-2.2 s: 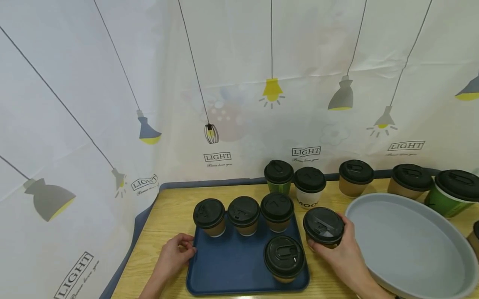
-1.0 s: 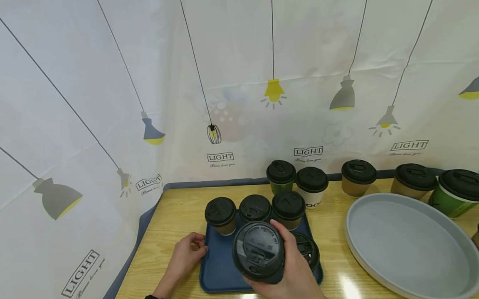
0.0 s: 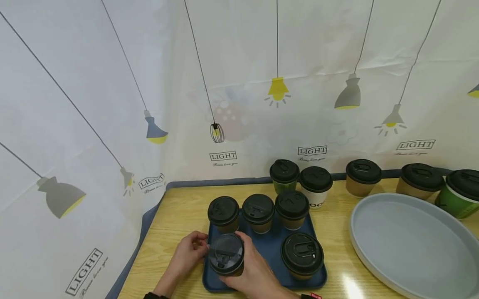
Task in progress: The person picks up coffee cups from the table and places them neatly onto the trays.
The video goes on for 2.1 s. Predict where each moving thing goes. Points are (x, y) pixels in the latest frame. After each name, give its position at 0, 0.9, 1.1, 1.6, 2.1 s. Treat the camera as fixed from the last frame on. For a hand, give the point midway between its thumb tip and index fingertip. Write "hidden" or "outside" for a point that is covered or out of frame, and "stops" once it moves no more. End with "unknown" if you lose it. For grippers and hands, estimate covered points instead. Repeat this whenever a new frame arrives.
brown paper cup with black lid: (227, 255) (243, 256) stops
left hand: (211, 238) (212, 238) (212, 238) (209, 236) (234, 242)
right hand: (229, 248) (245, 248) (240, 255) (307, 232) (323, 250)

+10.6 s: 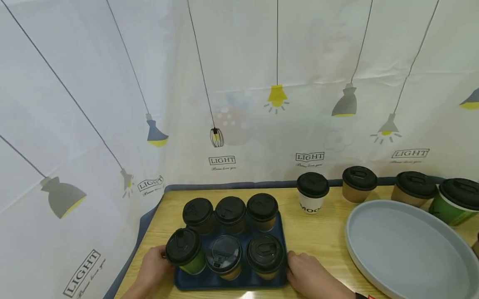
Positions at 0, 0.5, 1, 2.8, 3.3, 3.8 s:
brown paper cup with black lid: (225, 257) (210, 234) (207, 226) stops
green paper cup with black lid: (186, 251) (176, 229) (174, 221) stops
blue rectangular tray: (231, 248) (217, 227) (214, 221) stops
round gray tray: (411, 252) (411, 252) (411, 252) (412, 254) (391, 261) (358, 266)
left hand: (181, 253) (172, 235) (167, 222) (344, 220) (329, 224) (306, 236)
right hand: (286, 262) (268, 239) (263, 235) unknown

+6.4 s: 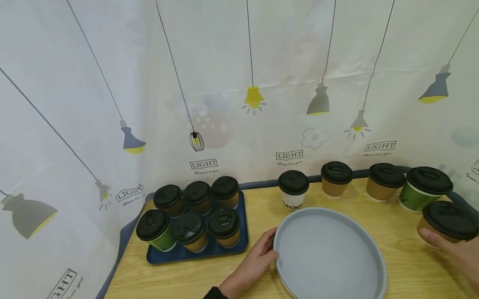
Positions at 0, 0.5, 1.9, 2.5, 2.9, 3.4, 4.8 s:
brown paper cup with black lid: (446, 225) (445, 225) (389, 221) (361, 222) (354, 225) (353, 226) (325, 214)
right hand: (446, 214) (437, 212) (369, 215) (349, 216) (344, 218) (343, 221) (404, 212)

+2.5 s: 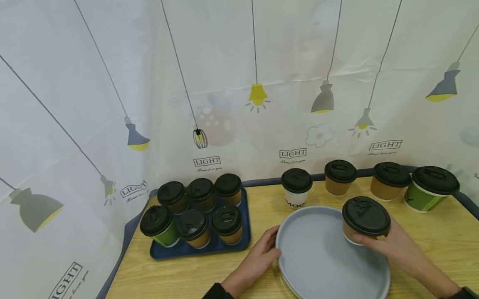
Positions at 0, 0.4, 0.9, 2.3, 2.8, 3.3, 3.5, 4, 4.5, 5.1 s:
brown paper cup with black lid: (364, 221) (358, 224) (356, 226) (328, 213) (323, 213) (315, 213) stops
right hand: (352, 215) (347, 217) (346, 220) (409, 213) (422, 207) (436, 198) (438, 194) (428, 186) (432, 180) (442, 183)

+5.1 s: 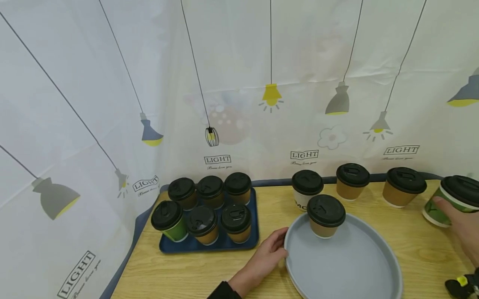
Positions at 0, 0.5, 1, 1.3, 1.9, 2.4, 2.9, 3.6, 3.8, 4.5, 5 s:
brown paper cup with black lid: (326, 216) (326, 216) (326, 216) (326, 216) (326, 216) (326, 216) (326, 216) (326, 216) (323, 217) (310, 222) (307, 226)
green paper cup with black lid: (454, 201) (459, 205) (445, 212) (423, 217) (379, 221) (370, 221) (366, 224) (365, 225) (363, 224) (345, 216) (339, 214)
right hand: (461, 191) (467, 193) (430, 198) (396, 209) (363, 217) (357, 216) (354, 218) (357, 219) (373, 221) (404, 214) (406, 205)

